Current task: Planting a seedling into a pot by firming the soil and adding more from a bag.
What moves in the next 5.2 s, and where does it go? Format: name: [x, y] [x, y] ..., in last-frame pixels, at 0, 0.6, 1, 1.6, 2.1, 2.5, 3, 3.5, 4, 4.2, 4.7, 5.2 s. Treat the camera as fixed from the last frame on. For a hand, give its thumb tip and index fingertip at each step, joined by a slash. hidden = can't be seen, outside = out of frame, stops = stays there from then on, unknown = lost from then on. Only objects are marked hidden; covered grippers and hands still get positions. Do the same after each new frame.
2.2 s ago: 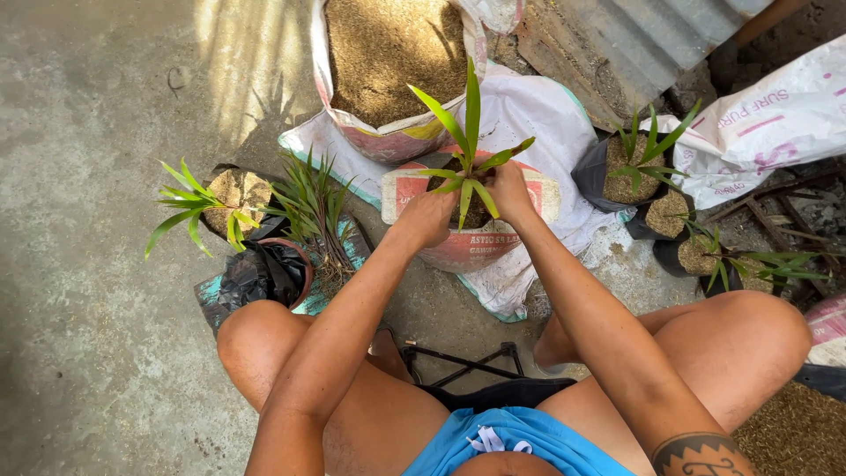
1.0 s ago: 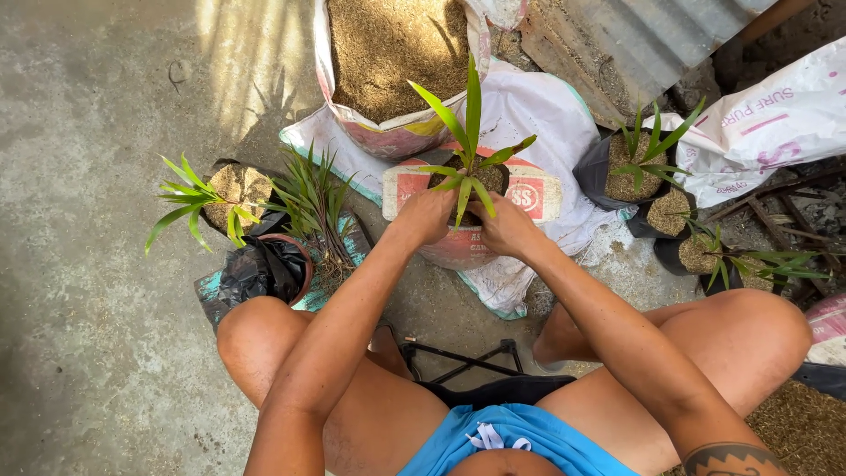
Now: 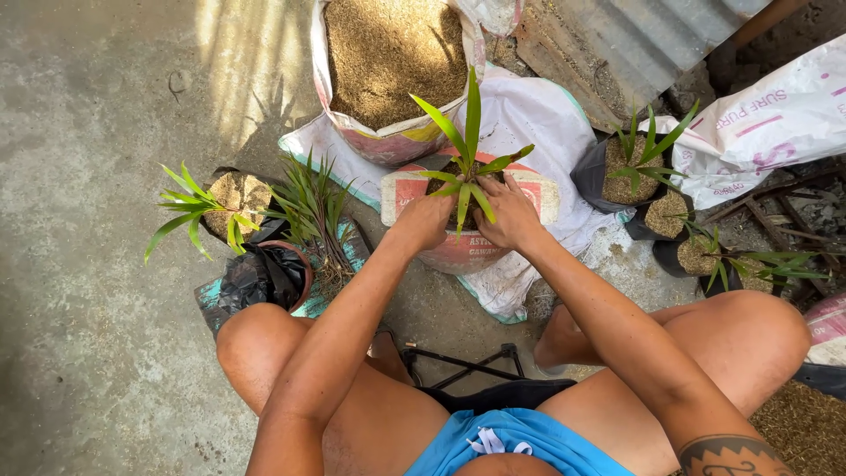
handful of brown potting mix: hidden hidden hidden hidden hidden hidden [420, 97] [445, 56] [519, 182] [488, 197] [469, 211] [463, 209]
left hand: [438, 232]/[459, 191] [437, 231]/[458, 194] [440, 233]/[458, 194] [435, 231]/[463, 192] [424, 221]/[462, 190] [431, 233]/[458, 198] [433, 236]/[457, 206] [422, 226]/[462, 198] [421, 233]/[442, 205] [420, 236]/[437, 211] [428, 240]/[439, 220] [427, 241]/[435, 225]
right hand: [475, 211]/[472, 187] [469, 223]/[468, 216] [468, 223]/[465, 223] [479, 220]/[477, 221] [486, 58]/[473, 55] [397, 95]/[414, 83] [404, 111]/[417, 104] [440, 30]/[452, 47] [511, 154]/[509, 163] [480, 184]/[480, 192] [456, 188]/[455, 197] [449, 173]/[450, 185]

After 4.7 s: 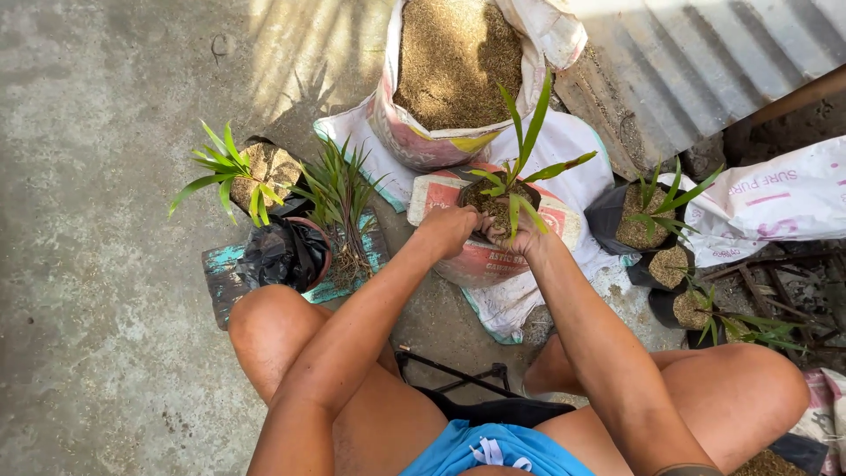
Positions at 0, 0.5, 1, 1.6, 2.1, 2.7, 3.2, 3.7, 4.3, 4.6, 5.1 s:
left hand: [454, 247]/[468, 229] [455, 247]/[465, 234] [455, 252]/[463, 238] [457, 254]/[464, 239] [458, 253]/[465, 239] [452, 246]/[463, 235] [455, 243]/[464, 231] [454, 246]/[463, 234] [454, 249]/[464, 233] [455, 249]/[465, 234] [468, 226]/[482, 224]
right hand: [493, 202]/[490, 210] [498, 186]/[496, 197] [504, 202]/[508, 207] [504, 197]/[514, 195] [507, 193]/[498, 187] [500, 226]/[483, 212] [487, 232]/[474, 199] [485, 233]/[472, 202] [513, 199]/[502, 188] [509, 202]/[502, 182] [516, 257]/[517, 240]

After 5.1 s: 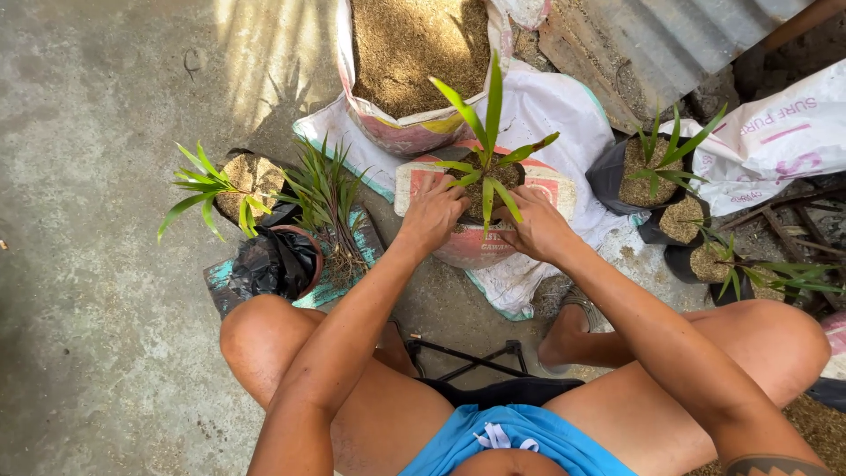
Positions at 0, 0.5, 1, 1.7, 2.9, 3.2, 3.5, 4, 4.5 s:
left hand: [448, 212]/[463, 208] [458, 219]/[467, 222] [458, 224]/[464, 221] [468, 235]/[470, 182] [472, 223]/[477, 214] [473, 223]/[469, 226] [459, 222]/[468, 195] [453, 203]/[478, 181] [452, 200]/[476, 181]
right hand: [501, 237]/[500, 220] [487, 230]/[483, 220] [483, 240]/[487, 216] [466, 233]/[489, 178] [483, 249]/[483, 214] [479, 251]/[483, 217] [497, 226]/[496, 185] [499, 219]/[489, 179] [504, 218]/[487, 178]

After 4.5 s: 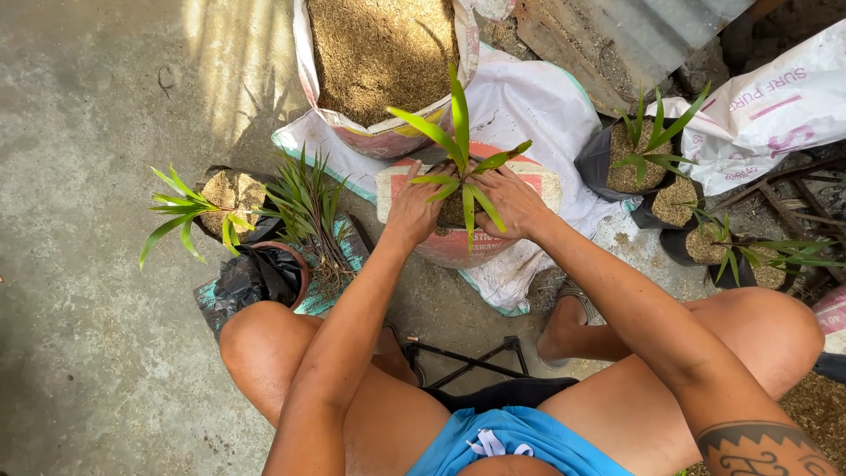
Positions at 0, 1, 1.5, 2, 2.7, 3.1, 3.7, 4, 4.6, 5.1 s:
left hand: [433, 203]/[456, 182] [438, 211]/[453, 196] [436, 219]/[454, 205] [444, 219]/[447, 223] [435, 209]/[434, 219] [440, 217]/[433, 219] [454, 224]/[451, 232] [455, 225]/[453, 226] [459, 230]/[455, 233] [460, 230]/[456, 228]
right hand: [486, 219]/[467, 179] [485, 235]/[472, 193] [475, 238]/[462, 202] [474, 238]/[468, 191] [438, 263]/[439, 218] [447, 242]/[440, 207] [471, 238]/[476, 227] [472, 239]/[475, 218] [468, 243]/[472, 202] [467, 254]/[467, 184]

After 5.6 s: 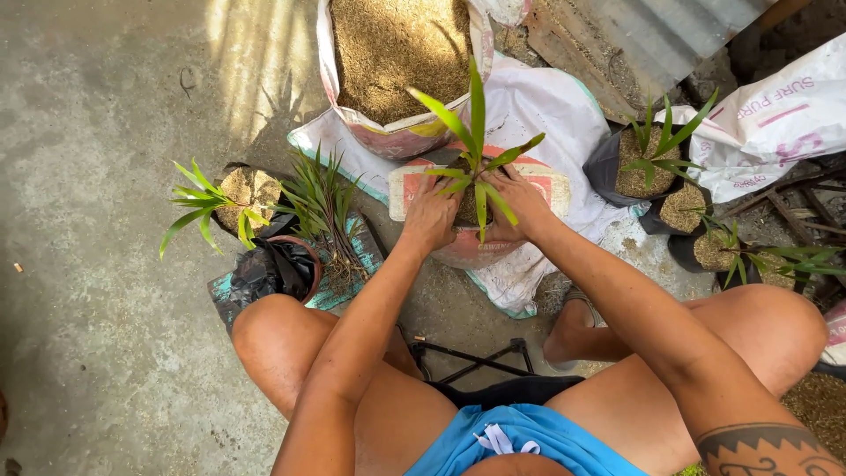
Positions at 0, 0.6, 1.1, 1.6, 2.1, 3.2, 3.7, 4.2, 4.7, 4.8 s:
left hand: [452, 228]/[463, 185] [451, 240]/[467, 193] [453, 232]/[470, 196] [459, 215]/[454, 223] [455, 213]/[447, 218] [435, 197]/[439, 203] [478, 218]/[466, 228] [474, 221]/[468, 230] [495, 230]/[503, 224] [492, 230]/[502, 222]
right hand: [477, 242]/[471, 179] [473, 247]/[473, 197] [485, 242]/[474, 202] [495, 228]/[485, 215] [457, 214]/[449, 197] [465, 202]/[458, 188] [473, 198]/[473, 197] [482, 192]/[479, 192] [497, 186]/[488, 194] [498, 190]/[491, 198]

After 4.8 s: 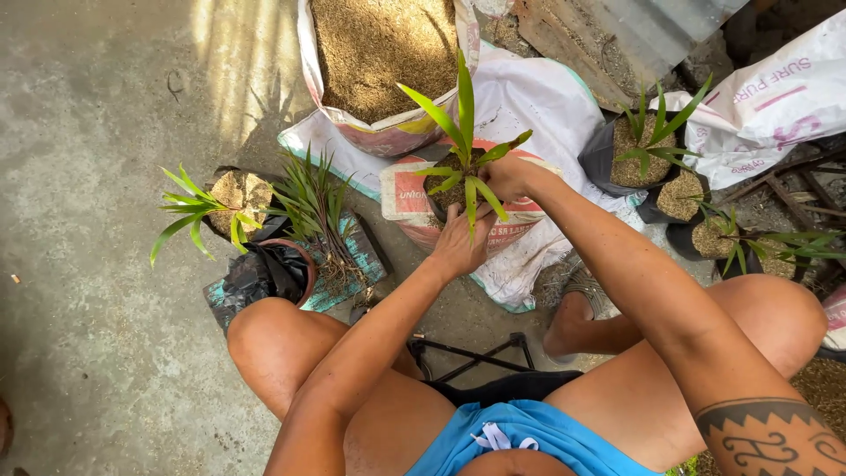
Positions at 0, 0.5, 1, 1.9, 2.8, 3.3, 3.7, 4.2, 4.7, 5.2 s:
handful of brown potting mix: hidden hidden hidden hidden [422, 48] [425, 66] [419, 49] [510, 72] [490, 179] hidden
left hand: [487, 229]/[497, 220] [438, 215]/[459, 205] [441, 201]/[452, 184] [449, 240]/[461, 214] [442, 236]/[457, 220] [443, 236]/[457, 221] [452, 233]/[458, 225] [445, 222]/[452, 216] [445, 231]/[452, 222] [443, 231]/[448, 225]
right hand: [491, 189]/[486, 196] [492, 171]/[480, 168] [473, 159]/[469, 153] [341, 31]/outside [395, 88]/[404, 68] [411, 36]/[425, 51] [410, 23]/[412, 36] [499, 50]/[500, 69] [481, 152]/[479, 167] [487, 151]/[488, 163]

